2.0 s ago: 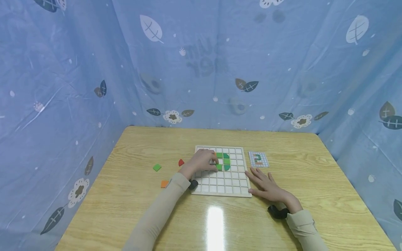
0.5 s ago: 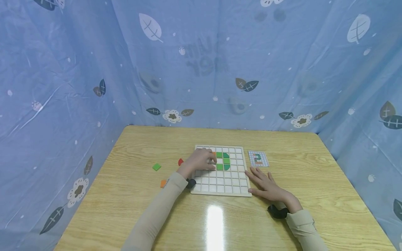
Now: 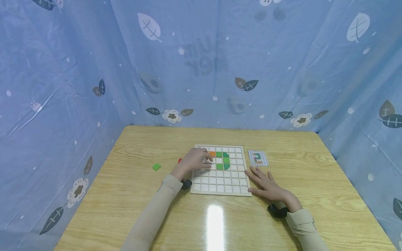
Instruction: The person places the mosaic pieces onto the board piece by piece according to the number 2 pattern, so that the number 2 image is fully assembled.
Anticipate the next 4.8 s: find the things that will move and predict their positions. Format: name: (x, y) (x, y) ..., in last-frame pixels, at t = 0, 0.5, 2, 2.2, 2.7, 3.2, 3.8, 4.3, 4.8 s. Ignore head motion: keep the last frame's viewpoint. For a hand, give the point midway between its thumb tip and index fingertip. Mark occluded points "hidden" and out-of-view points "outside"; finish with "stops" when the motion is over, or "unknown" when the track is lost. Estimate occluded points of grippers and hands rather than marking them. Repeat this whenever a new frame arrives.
left hand: (213, 166) (206, 164) (178, 163) (176, 164) (175, 163) (178, 162) (182, 163) (182, 161) (185, 160)

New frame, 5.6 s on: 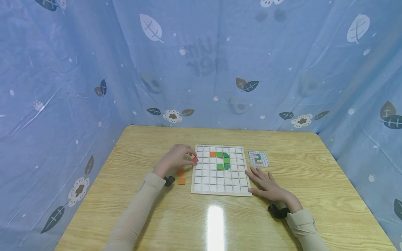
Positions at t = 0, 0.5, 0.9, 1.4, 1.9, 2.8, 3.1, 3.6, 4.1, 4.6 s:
red quarter-circle tile: (195, 160) (200, 162) (205, 165) (208, 166) (211, 167) stops
left hand: (196, 161) (201, 164) (207, 166) (211, 168) (213, 167) (214, 168) (214, 168) (212, 168) (206, 167) (197, 164)

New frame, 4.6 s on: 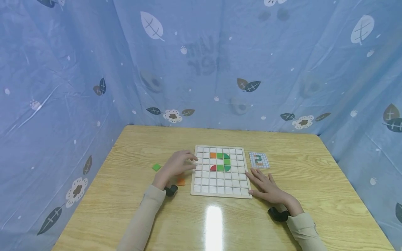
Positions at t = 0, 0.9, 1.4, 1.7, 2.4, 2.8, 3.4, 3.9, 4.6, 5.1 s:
green square tile: (156, 167) (156, 167) (156, 167) (156, 167) (156, 167) (156, 167) (156, 165) (155, 165) (161, 165) (167, 164)
left hand: (197, 165) (178, 164) (169, 165) (163, 166) (154, 168) (155, 169) (155, 168) (153, 167) (159, 166) (166, 166)

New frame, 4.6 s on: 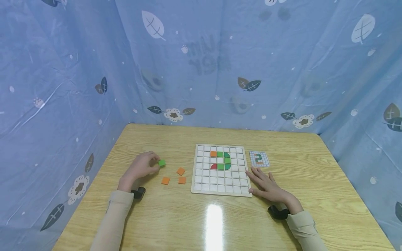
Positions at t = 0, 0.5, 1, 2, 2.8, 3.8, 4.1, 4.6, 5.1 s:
green square tile: (161, 163) (168, 162) (177, 161) (194, 163) (206, 167) (213, 172) stops
left hand: (160, 165) (167, 164) (175, 163) (192, 165) (205, 169) (211, 172) (212, 172) (213, 173) (208, 171)

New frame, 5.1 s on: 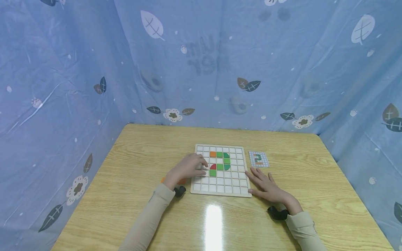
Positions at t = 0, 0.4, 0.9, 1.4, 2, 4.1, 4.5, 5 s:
orange square tile: hidden hidden hidden (180, 172) (180, 171) (198, 173) (203, 175) (209, 177)
left hand: (208, 172) (200, 168) (191, 166) (184, 169) (180, 171) (197, 175) (202, 177) (209, 179)

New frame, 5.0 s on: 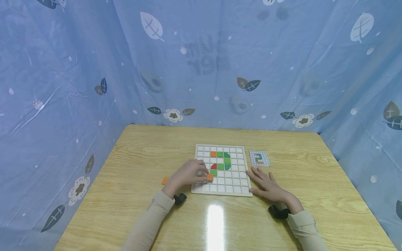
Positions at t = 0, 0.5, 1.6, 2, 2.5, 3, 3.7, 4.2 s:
left hand: (209, 179) (212, 182) (213, 182) (208, 178) (199, 176) (190, 175) (179, 175) (173, 177)

